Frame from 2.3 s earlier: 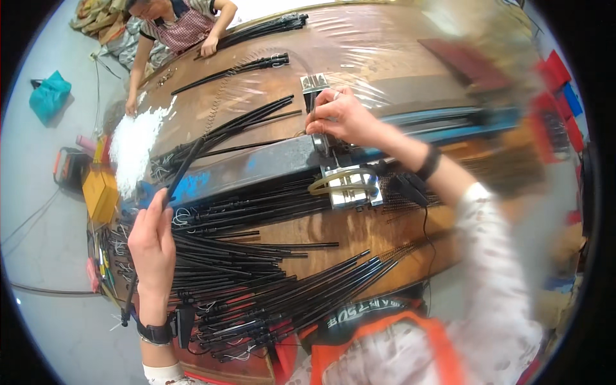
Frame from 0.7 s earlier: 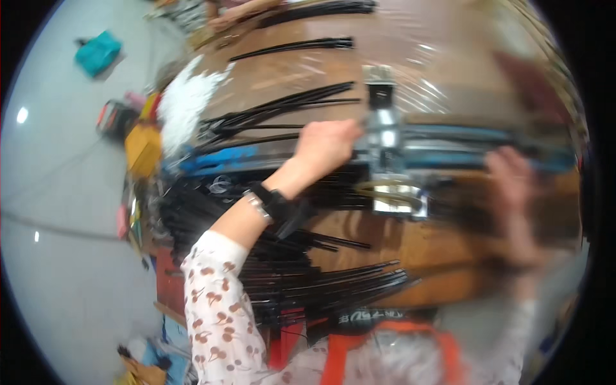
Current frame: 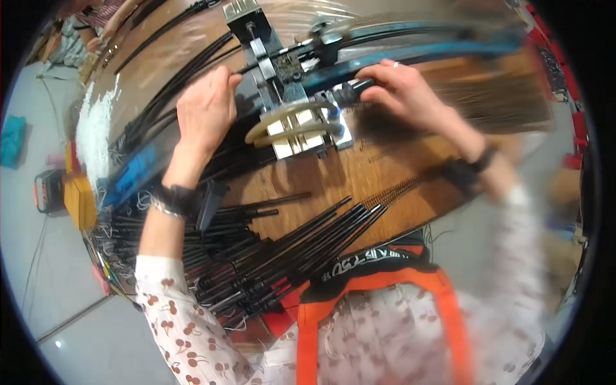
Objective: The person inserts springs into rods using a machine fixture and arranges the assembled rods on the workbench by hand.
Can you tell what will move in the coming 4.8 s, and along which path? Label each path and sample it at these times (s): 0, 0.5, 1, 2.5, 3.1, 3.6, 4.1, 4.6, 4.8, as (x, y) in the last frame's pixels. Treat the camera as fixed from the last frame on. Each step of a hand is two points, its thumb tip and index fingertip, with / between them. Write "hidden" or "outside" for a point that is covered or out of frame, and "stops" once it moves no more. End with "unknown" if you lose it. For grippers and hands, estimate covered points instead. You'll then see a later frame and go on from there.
black rod: hidden hidden (294, 251) (262, 139) (120, 175) (124, 195) (171, 135) (182, 131) (185, 127)
long coil spring: hidden hidden (418, 174) (456, 87) outside (203, 6) hidden hidden hidden
left hand: (237, 76)/(225, 86) (309, 220)/(298, 218) (342, 213)/(337, 200) (288, 126)/(315, 95) (124, 174)/(115, 146) (138, 192)/(126, 166) (243, 95)/(244, 86) (259, 90)/(249, 94) (248, 88)/(239, 93)
right hand: (372, 104)/(368, 88) (392, 150)/(387, 146) (378, 192)/(370, 181) (403, 108)/(409, 75) (282, 69)/(278, 62) (267, 63)/(279, 58) (447, 39)/(451, 38) (438, 68)/(436, 57) (403, 108)/(401, 93)

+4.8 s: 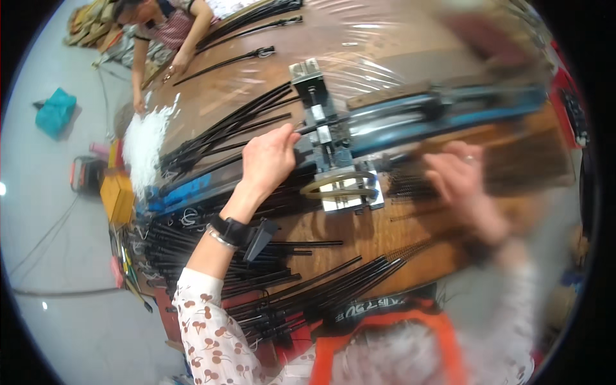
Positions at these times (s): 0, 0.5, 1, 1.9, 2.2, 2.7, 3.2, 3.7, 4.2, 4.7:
black rod: (236, 159) (241, 170) hidden hidden hidden hidden hidden hidden hidden hidden
black rod with white string: hidden hidden hidden (308, 283) (296, 224) (297, 265) (322, 229) (296, 246) (262, 235) (238, 233)
left hand: (297, 135)/(288, 138) (295, 139)/(286, 142) (322, 257)/(310, 259) (385, 263)/(370, 266) (375, 234)/(396, 211) (399, 269)/(420, 243) (409, 224)/(430, 195) (352, 242)/(375, 222) (356, 256)/(356, 246) (376, 263)/(389, 243)
right hand: (434, 171)/(432, 157) (404, 164)/(401, 156) (409, 221)/(403, 211) (408, 254)/(401, 240) (469, 175)/(478, 149) (482, 196)/(484, 177) (481, 149)/(483, 131) (415, 217)/(401, 202) (411, 223)/(410, 220) (408, 205)/(409, 198)

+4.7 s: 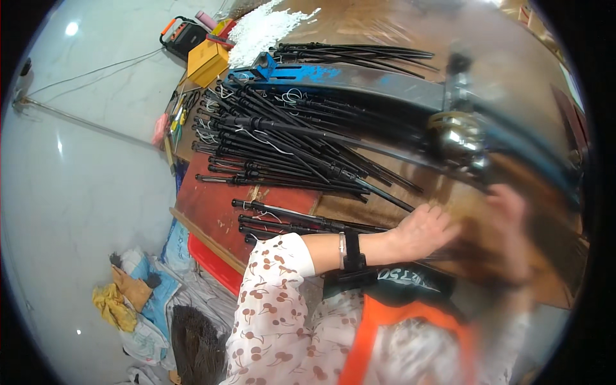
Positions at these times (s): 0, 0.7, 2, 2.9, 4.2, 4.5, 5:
black rod with white string: (332, 138) (333, 195) (365, 193) stops
black rod: hidden hidden (296, 55) (355, 71) (376, 74) (353, 40) (372, 30)
left hand: (438, 235)/(457, 223) (428, 237)/(442, 225) (315, 46)/(325, 26) (439, 91)/(437, 85) (430, 83)/(430, 83) (393, 54)/(400, 43) (408, 248)/(428, 227)
right hand: (491, 197)/(492, 194) (468, 203)/(470, 197) (454, 81)/(452, 73) (557, 167)/(558, 165) (500, 165)/(499, 152) (455, 274)/(458, 269) (489, 236)/(492, 221)

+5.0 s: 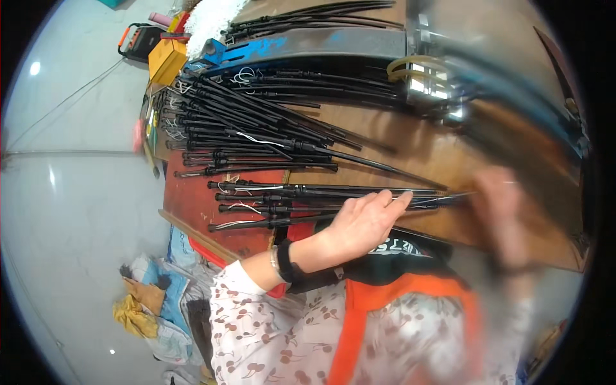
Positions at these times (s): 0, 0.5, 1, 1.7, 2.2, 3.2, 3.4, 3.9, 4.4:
black rod: (322, 218) (335, 11) (231, 27) (296, 20) (328, 26) (370, 7) (312, 17) (335, 6) hidden
black rod: hidden hidden hidden hidden hidden hidden hidden (369, 196) (445, 128)
long coil spring: (486, 195) (494, 33) outside hidden hidden hidden hidden hidden hidden
long coil spring: hidden hidden hidden hidden hidden hidden hidden (516, 208) (546, 200)
left hand: (386, 216)/(404, 190) (333, 29)/(359, 5) (238, 53)/(242, 30) (400, 40)/(395, 34) (414, 52)/(404, 49) (379, 18)/(374, 15) (319, 19)/(329, 9) (412, 193)/(446, 173) (446, 136)/(486, 134)
right hand: (478, 192)/(479, 176) (530, 146)/(531, 133) (412, 38)/(412, 32) (558, 119)/(558, 117) (561, 131)/(560, 118) (479, 167)/(492, 149) (445, 229)/(444, 215) (505, 202)/(515, 185) (526, 197)/(539, 176)

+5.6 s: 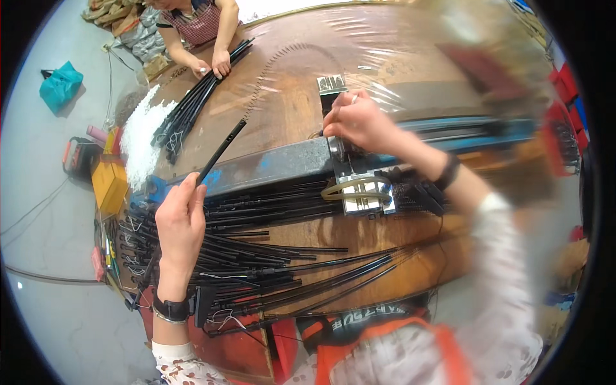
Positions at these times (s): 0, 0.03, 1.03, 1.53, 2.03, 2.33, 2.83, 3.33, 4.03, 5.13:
black rod: (183, 200) (184, 199) (231, 159) (247, 158) (246, 169) (211, 132) (235, 108) stops
black rod: hidden hidden hidden hidden hidden hidden (287, 297) (180, 178) (182, 197) (246, 162)
long coil spring: hidden hidden hidden hidden hidden hidden (422, 232) (372, 83) (296, 68) hidden
left hand: (200, 187)/(196, 171) (202, 187)/(197, 171) (311, 143)/(307, 141) (318, 139)/(307, 142) (314, 141)/(309, 143) (270, 132)/(268, 129) (338, 287)/(350, 260) (215, 175)/(221, 147) (198, 183)/(198, 159) (320, 144)/(311, 148)
right hand: (328, 129)/(328, 125) (328, 133)/(327, 127) (474, 120)/(473, 117) (434, 184)/(435, 172) (413, 179)/(412, 167) (406, 265)/(408, 259) (417, 236)/(412, 224) (407, 152)/(402, 144) (342, 130)/(346, 126) (462, 148)/(457, 133)

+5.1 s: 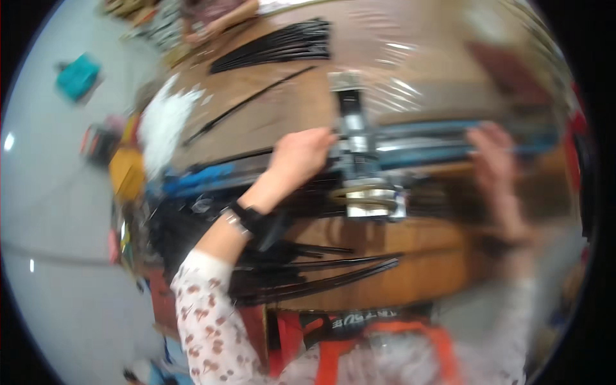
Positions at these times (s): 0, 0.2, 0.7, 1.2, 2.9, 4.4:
black rod: (260, 154) (251, 156) (261, 156) (262, 107) stops
black rod: hidden hidden hidden hidden (238, 161) (276, 152)
left hand: (332, 139)/(323, 143) (324, 141)/(313, 143) (332, 140)/(323, 141) (309, 197)/(317, 176) (300, 155)/(308, 144) (330, 139)/(324, 142)
right hand: (480, 150)/(476, 134) (441, 192)/(444, 179) (424, 187)/(422, 179) (406, 274)/(403, 264) (505, 131)/(506, 130) (430, 186)/(428, 179)

